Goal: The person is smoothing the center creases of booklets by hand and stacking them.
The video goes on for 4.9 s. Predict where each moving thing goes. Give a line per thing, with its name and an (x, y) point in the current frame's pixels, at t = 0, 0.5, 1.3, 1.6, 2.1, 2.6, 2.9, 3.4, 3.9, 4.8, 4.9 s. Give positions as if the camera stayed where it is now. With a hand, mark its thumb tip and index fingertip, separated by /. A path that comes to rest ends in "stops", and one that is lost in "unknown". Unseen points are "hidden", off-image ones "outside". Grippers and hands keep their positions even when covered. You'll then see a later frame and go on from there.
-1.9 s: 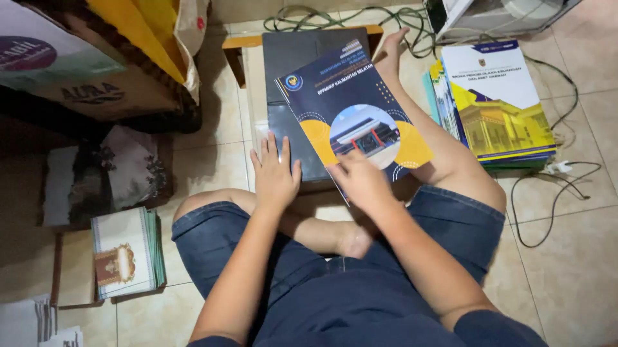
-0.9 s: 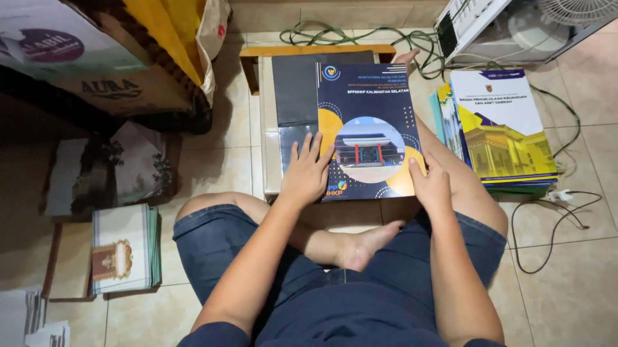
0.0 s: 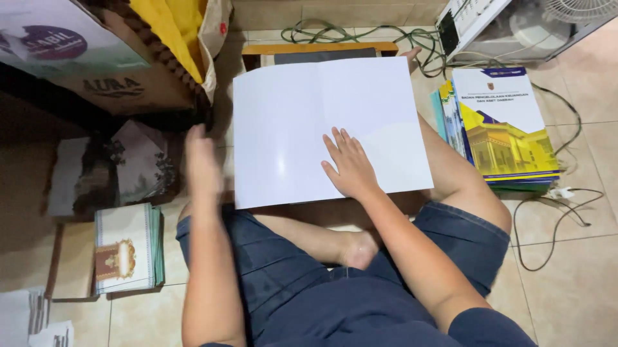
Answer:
dark blue booklet with white inside: (330, 131) (329, 128) (330, 130) (330, 128) (329, 131) (331, 133) (334, 130) (336, 132) (344, 141) (353, 147) (352, 143)
small wooden table with dark top: (319, 55) (319, 55) (319, 55) (319, 55) (319, 55) (319, 55) (319, 55) (319, 55) (353, 66) stops
left hand: (211, 141)/(208, 127) (319, 145)/(316, 124) (318, 144)/(314, 122) (320, 144)/(316, 122) (322, 145)/(317, 124) (322, 146)/(319, 125) (288, 141)/(279, 127) (238, 141)/(252, 151) (270, 160)/(259, 150) (341, 165)/(338, 144) (339, 162)/(335, 140)
right hand: (324, 162)/(326, 137) (329, 142)/(326, 122) (328, 111)/(317, 88) (335, 147)/(324, 122) (339, 156)/(328, 133) (339, 157)/(328, 134) (355, 149)/(352, 128) (414, 164)/(412, 158) (426, 179)/(444, 160) (376, 177)/(380, 153) (351, 183)/(346, 160)

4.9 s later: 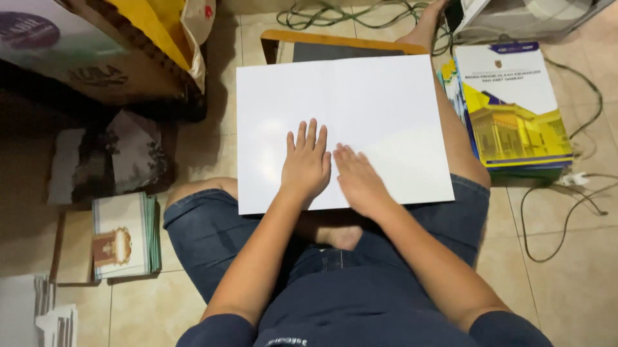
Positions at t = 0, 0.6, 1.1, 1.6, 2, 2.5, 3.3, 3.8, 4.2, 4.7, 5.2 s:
left hand: (327, 154)/(324, 130) (322, 154)/(318, 130) (319, 153)/(312, 127) (341, 102)/(337, 81) (346, 157)/(344, 132) (343, 124)/(340, 101) (342, 142)/(341, 117) (327, 148)/(325, 125) (329, 142)/(325, 121) (324, 148)/(323, 125) (335, 80)/(329, 60)
right hand: (342, 175)/(337, 150) (337, 174)/(337, 148) (334, 124)/(337, 100) (356, 162)/(356, 137) (354, 160)/(354, 134) (355, 165)/(356, 141) (354, 163)/(356, 138) (334, 127)/(335, 103) (346, 166)/(337, 141) (342, 129)/(335, 105) (351, 180)/(348, 153)

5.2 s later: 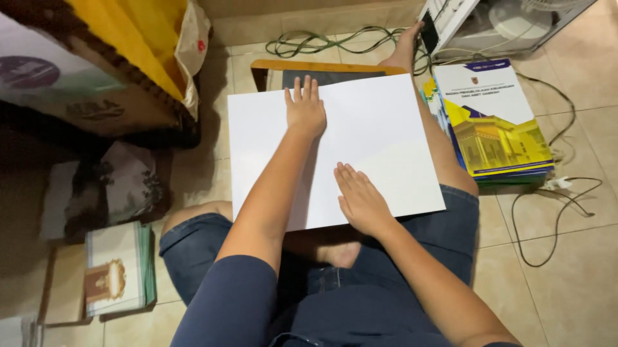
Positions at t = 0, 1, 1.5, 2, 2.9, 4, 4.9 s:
dark blue booklet with white inside: (331, 152) (327, 150) (328, 152) (325, 149) (327, 149) (282, 156) (279, 152)
yellow and white booklet: (491, 116) (491, 116) (491, 116) (484, 113) (485, 117) (391, 139) (378, 136)
left hand: (320, 102)/(314, 83) (325, 140)/(324, 121) (317, 163)/(314, 140) (315, 160)/(311, 137) (315, 161)/(310, 136) (327, 162)/(318, 140) (345, 183)/(334, 151)
right hand: (341, 195)/(336, 170) (337, 192)/(333, 167) (394, 173)/(387, 165) (460, 162)/(478, 158) (510, 152)/(513, 159) (435, 175)/(450, 169) (426, 174)/(441, 154)

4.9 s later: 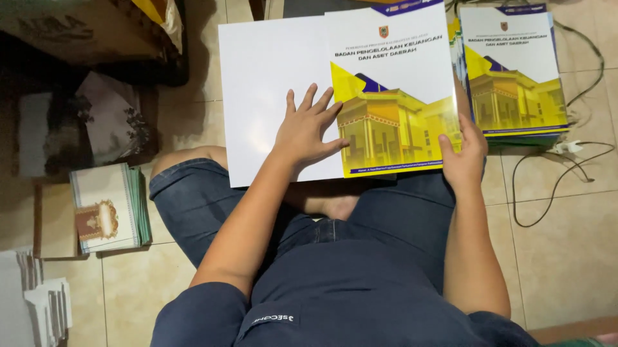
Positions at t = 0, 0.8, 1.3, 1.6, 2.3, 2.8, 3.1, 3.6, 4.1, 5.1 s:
yellow and white booklet: (394, 89) (394, 88) (393, 87) (393, 88) (372, 92) (335, 94) (338, 95) stops
left hand: (351, 142)/(340, 103) (347, 143)/(340, 103) (347, 143)/(340, 103) (345, 144)/(339, 104) (334, 133)/(340, 107) (179, 84)/(186, 72) (292, 91)/(281, 67) (324, 99)/(322, 73) (322, 100)/(319, 70) (320, 97)/(316, 67)
right hand: (441, 136)/(462, 114) (439, 134)/(462, 112) (441, 132)/(462, 109) (446, 133)/(462, 110) (372, 120)/(366, 91) (337, 142)/(339, 112) (336, 141)/(338, 112) (334, 126)/(332, 98) (342, 101)/(328, 72) (337, 61)/(328, 31)

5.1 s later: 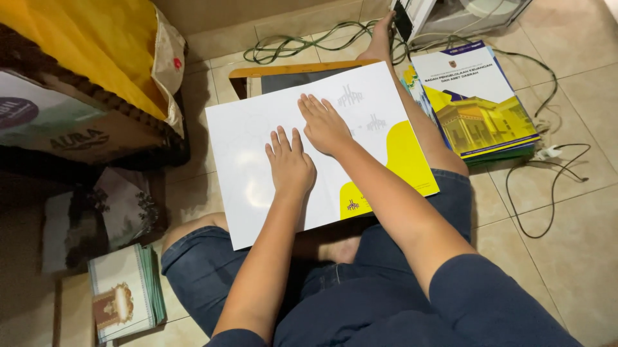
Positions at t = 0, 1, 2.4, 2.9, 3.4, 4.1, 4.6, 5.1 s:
left hand: (302, 156)/(295, 133) (303, 159)/(295, 136) (300, 155)/(294, 134) (313, 142)/(309, 123) (328, 145)/(312, 125) (315, 108)/(302, 94) (357, 278)/(351, 247) (358, 230)/(354, 232)
right hand: (311, 125)/(300, 104) (317, 149)/(305, 126) (316, 121)/(321, 100) (343, 143)/(350, 123) stops

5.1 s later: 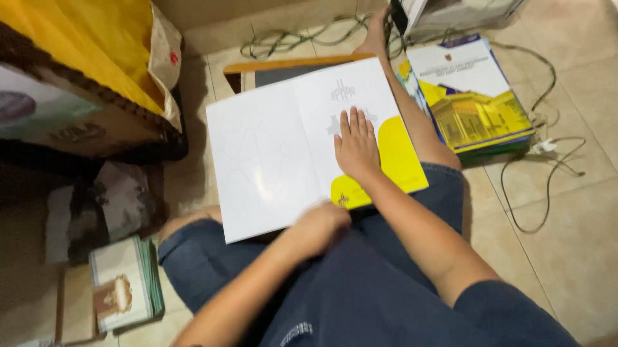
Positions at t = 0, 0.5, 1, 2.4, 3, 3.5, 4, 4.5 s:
left hand: (346, 222)/(342, 224) (294, 143)/(291, 125) (290, 147)/(285, 125) (292, 145)/(284, 125) (299, 102)/(289, 85) (328, 190)/(320, 167) (303, 111)/(293, 94) (316, 165)/(310, 144)
right hand: (337, 135)/(343, 115) (333, 141)/(340, 117) (304, 127)/(296, 108) (336, 141)/(337, 121) stops

